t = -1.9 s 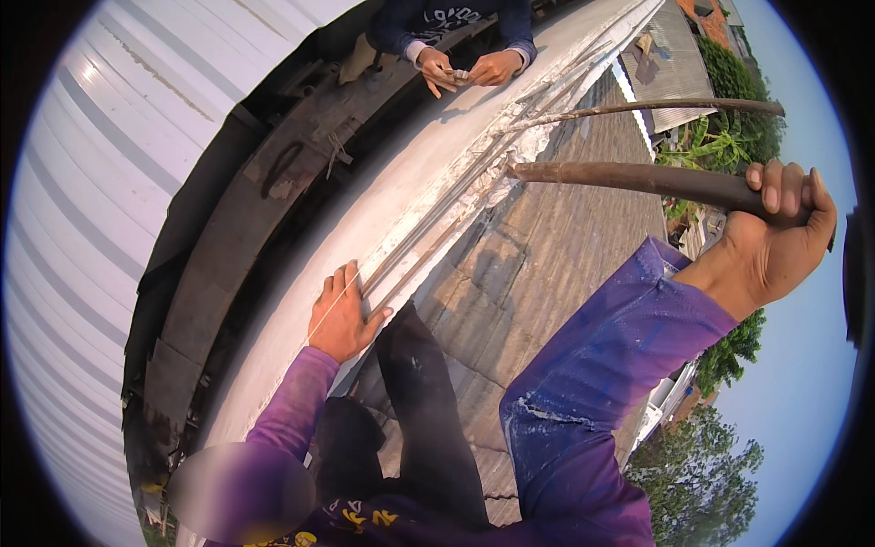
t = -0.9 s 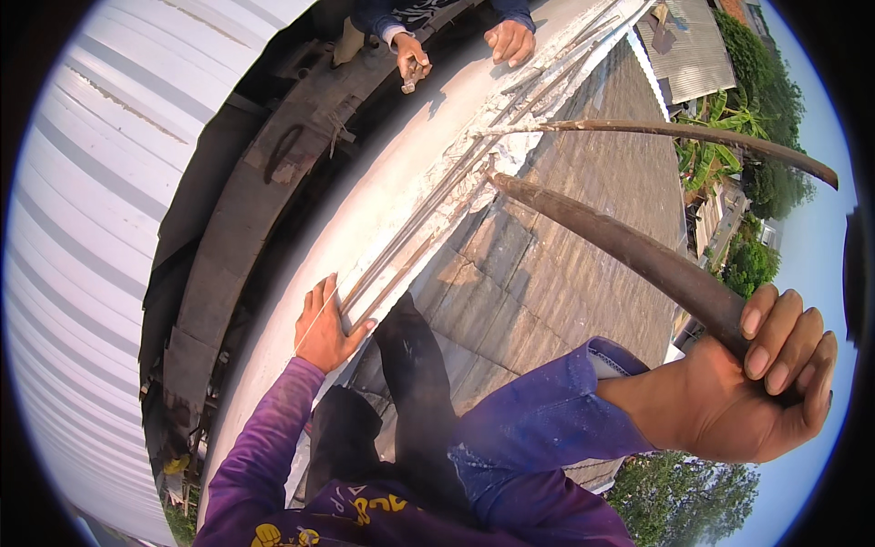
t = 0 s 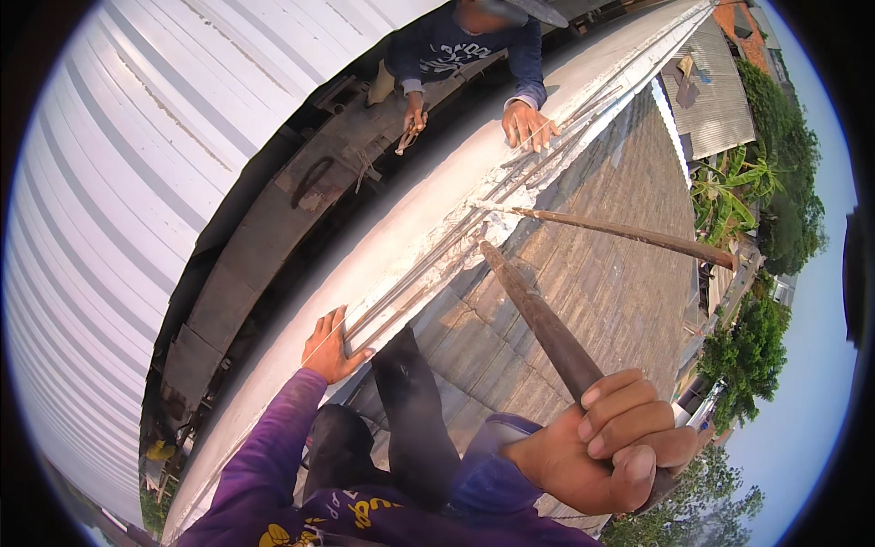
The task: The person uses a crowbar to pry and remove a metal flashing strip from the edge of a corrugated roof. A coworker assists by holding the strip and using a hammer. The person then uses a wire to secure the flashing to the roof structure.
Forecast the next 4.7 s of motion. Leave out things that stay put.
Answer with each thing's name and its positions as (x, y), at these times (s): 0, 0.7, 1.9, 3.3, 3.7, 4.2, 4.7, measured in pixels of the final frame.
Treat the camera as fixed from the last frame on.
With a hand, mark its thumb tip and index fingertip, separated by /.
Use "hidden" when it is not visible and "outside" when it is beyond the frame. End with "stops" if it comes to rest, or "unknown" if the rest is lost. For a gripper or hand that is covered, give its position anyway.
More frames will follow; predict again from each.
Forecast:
rusty metal pipe with hooked end (rebar bender): (558, 342) (568, 335) (472, 409) stops
left hand: (369, 353)/(341, 306) (369, 359)/(333, 310) (487, 238)/(481, 220) (381, 315)/(369, 303) (393, 326)/(379, 311) (398, 324)/(384, 304) (398, 318)/(387, 300)
right hand: (652, 450)/(630, 463) (530, 372)/(546, 380) (400, 432)/(407, 433) (416, 437)/(422, 434) (419, 436)/(426, 433) (411, 440)/(416, 436) (413, 440)/(418, 437)

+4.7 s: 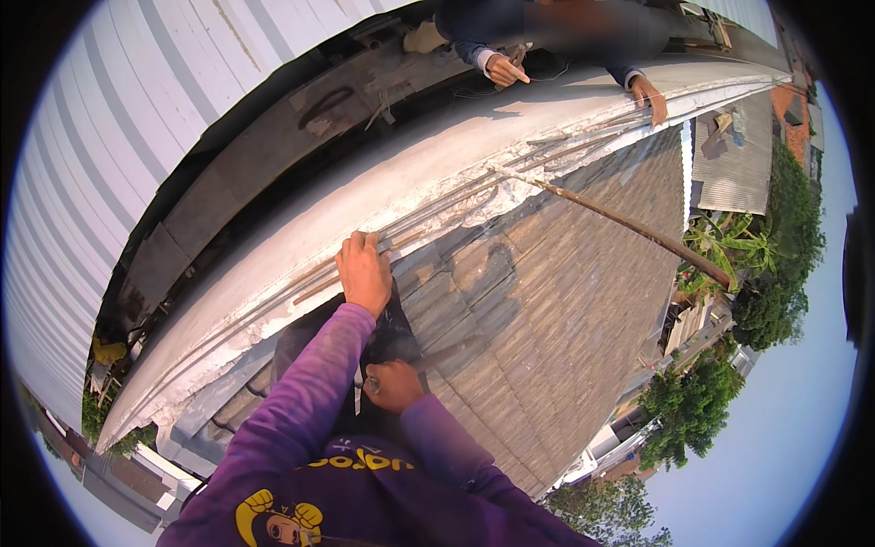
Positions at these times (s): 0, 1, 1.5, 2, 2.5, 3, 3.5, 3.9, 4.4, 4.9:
rusty metal pipe with hooked end (rebar bender): (431, 361) (534, 408) (668, 454) (747, 494) (683, 522) (814, 429) hidden hidden hidden (803, 318)
left hand: (385, 256)/(379, 236) (442, 342)/(444, 300) (593, 419)/(589, 367) (717, 543)/(746, 471) outside/(515, 497) outside (261, 275)/(256, 267) (291, 304)/(284, 298) (276, 295)/(273, 293) (279, 301)/(277, 300)
right hand: (368, 382)/(374, 381) (563, 418)/(560, 431) unknown

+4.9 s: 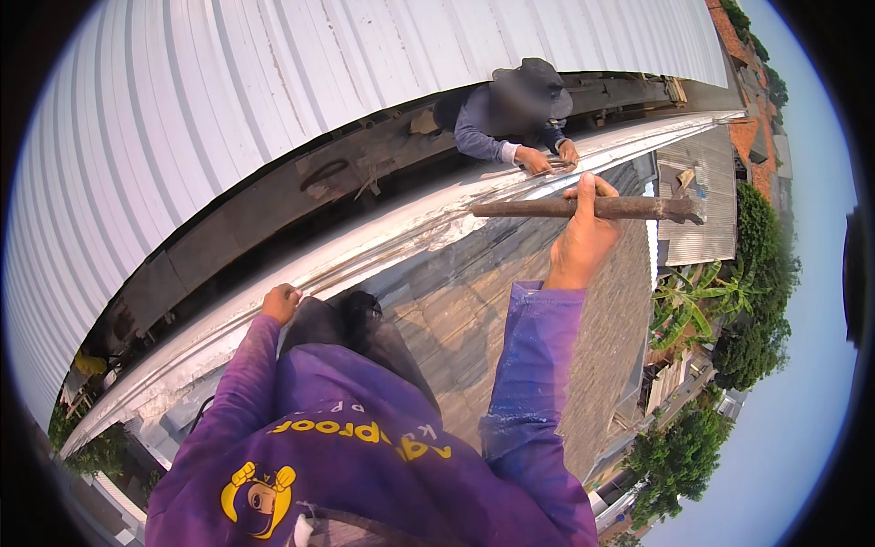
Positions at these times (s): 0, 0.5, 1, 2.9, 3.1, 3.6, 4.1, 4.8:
rusty metal pipe with hooked end (rebar bender): (588, 208) (571, 213) (562, 213) hidden (553, 218) (543, 223) (502, 250) (484, 265)
rusty steel rebar rod: hidden hidden hidden hidden (444, 202) (439, 202) (411, 210) (412, 212)
left hand: (298, 292)/(295, 294) (299, 290)/(296, 292) (303, 305)/(299, 307) (445, 241)/(446, 219) (386, 294)/(384, 271) (337, 300)/(321, 259) stops
right hand: (585, 175)/(585, 176) (590, 194)/(598, 172) (608, 213)/(587, 184) unknown

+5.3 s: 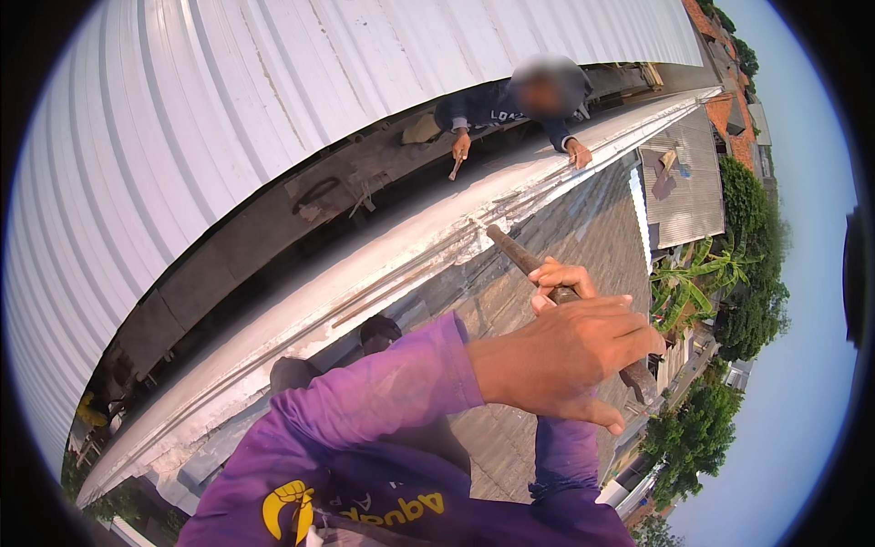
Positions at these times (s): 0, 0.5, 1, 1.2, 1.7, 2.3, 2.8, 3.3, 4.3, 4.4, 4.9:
rusty metal pipe with hooked end (rebar bender): (561, 294) (549, 308) (446, 357) (443, 359) (427, 334) (387, 329) (387, 309) (388, 314) (374, 318) (374, 318) (372, 309)
rusty steel rebar rod: (483, 227) (467, 228) (449, 227) (479, 222) (516, 221) (485, 216) (476, 230) hidden hidden hidden hidden
left hand: (604, 433)/(649, 350) (610, 438)/(598, 396) (424, 480)/(433, 455) (409, 475)/(473, 425) (431, 387)/(429, 318) (344, 379)/(369, 326) (383, 340)/(371, 309) (383, 331)/(367, 316) (369, 328)/(356, 312) (369, 328)/(357, 312) (365, 322)/(355, 309)
right hand: (551, 301)/(552, 279) (506, 249)/(508, 253) (459, 282)/(479, 270) (456, 276)/(475, 264) (446, 270)/(463, 270) (422, 275)/(443, 278) (407, 278)/(433, 281) (415, 237)/(437, 220) (385, 254)/(396, 229) stops

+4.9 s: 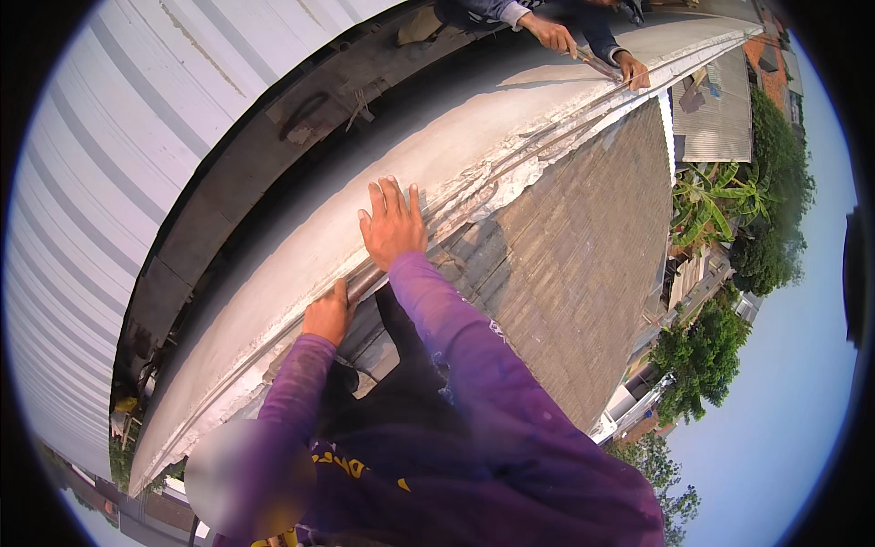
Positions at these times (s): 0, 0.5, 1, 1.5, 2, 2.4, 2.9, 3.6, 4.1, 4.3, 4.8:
rusty metal pipe with hooked end (rebar bender): (361, 284) (357, 286) (323, 313) (312, 337) (283, 364) (292, 429) (431, 418) (549, 335) (558, 328) (559, 325) (562, 273)
left hand: (354, 303)/(340, 288) (364, 311)/(346, 296) (322, 343)/(310, 335) (306, 367)/(294, 359) (287, 385)/(275, 373) (241, 438)/(227, 409) unknown
right hand: (361, 217)/(374, 188) (418, 251)/(443, 222) (425, 308)/(439, 285) (344, 341)/(329, 312) (286, 377)/(278, 363) (301, 429)/(298, 418) (472, 438)/(483, 416) (547, 366)/(542, 336) (561, 387)/(566, 342) (564, 398)/(576, 356) (590, 335)/(596, 308)

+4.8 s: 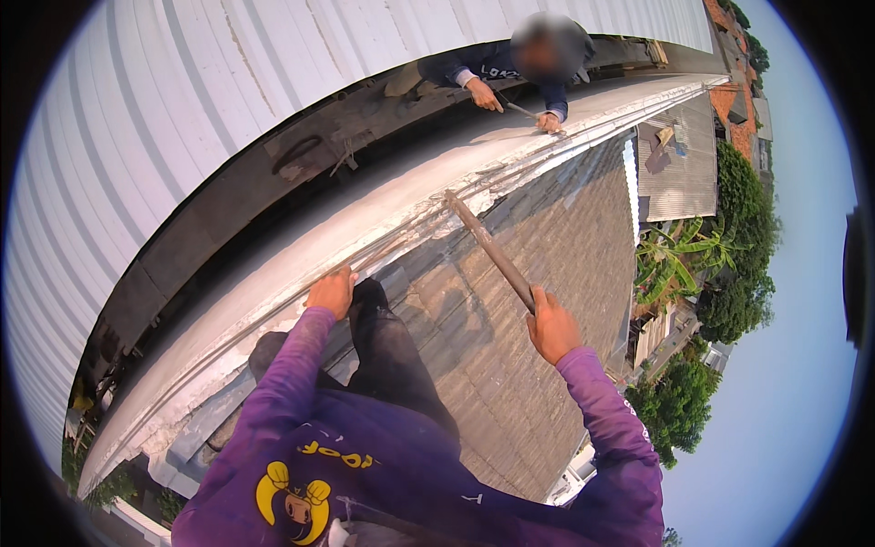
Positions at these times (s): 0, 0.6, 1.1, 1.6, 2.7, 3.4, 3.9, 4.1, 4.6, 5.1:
rusty metal pipe with hooked end (rebar bender): (506, 265) (523, 236) (521, 237) (524, 243) (518, 264) (505, 262) (496, 272) (493, 271) (509, 260) (502, 264)
left hand: (356, 275)/(346, 273) (355, 274)/(345, 275) (361, 273)/(347, 273) (373, 274)/(353, 283) (363, 273)/(342, 246) (368, 272)/(349, 243) (356, 269)/(347, 235) (351, 264)/(342, 234) (347, 261)/(335, 244) (350, 257)/(342, 244)
right hand: (532, 316)/(535, 293) (576, 277)/(556, 241) (576, 291)/(577, 269) (581, 300)/(579, 297) (562, 313)/(553, 328) (550, 344)/(545, 338) (526, 358)/(524, 353) (527, 356)/(522, 351) (550, 327)/(547, 321) (542, 337)/(536, 335)

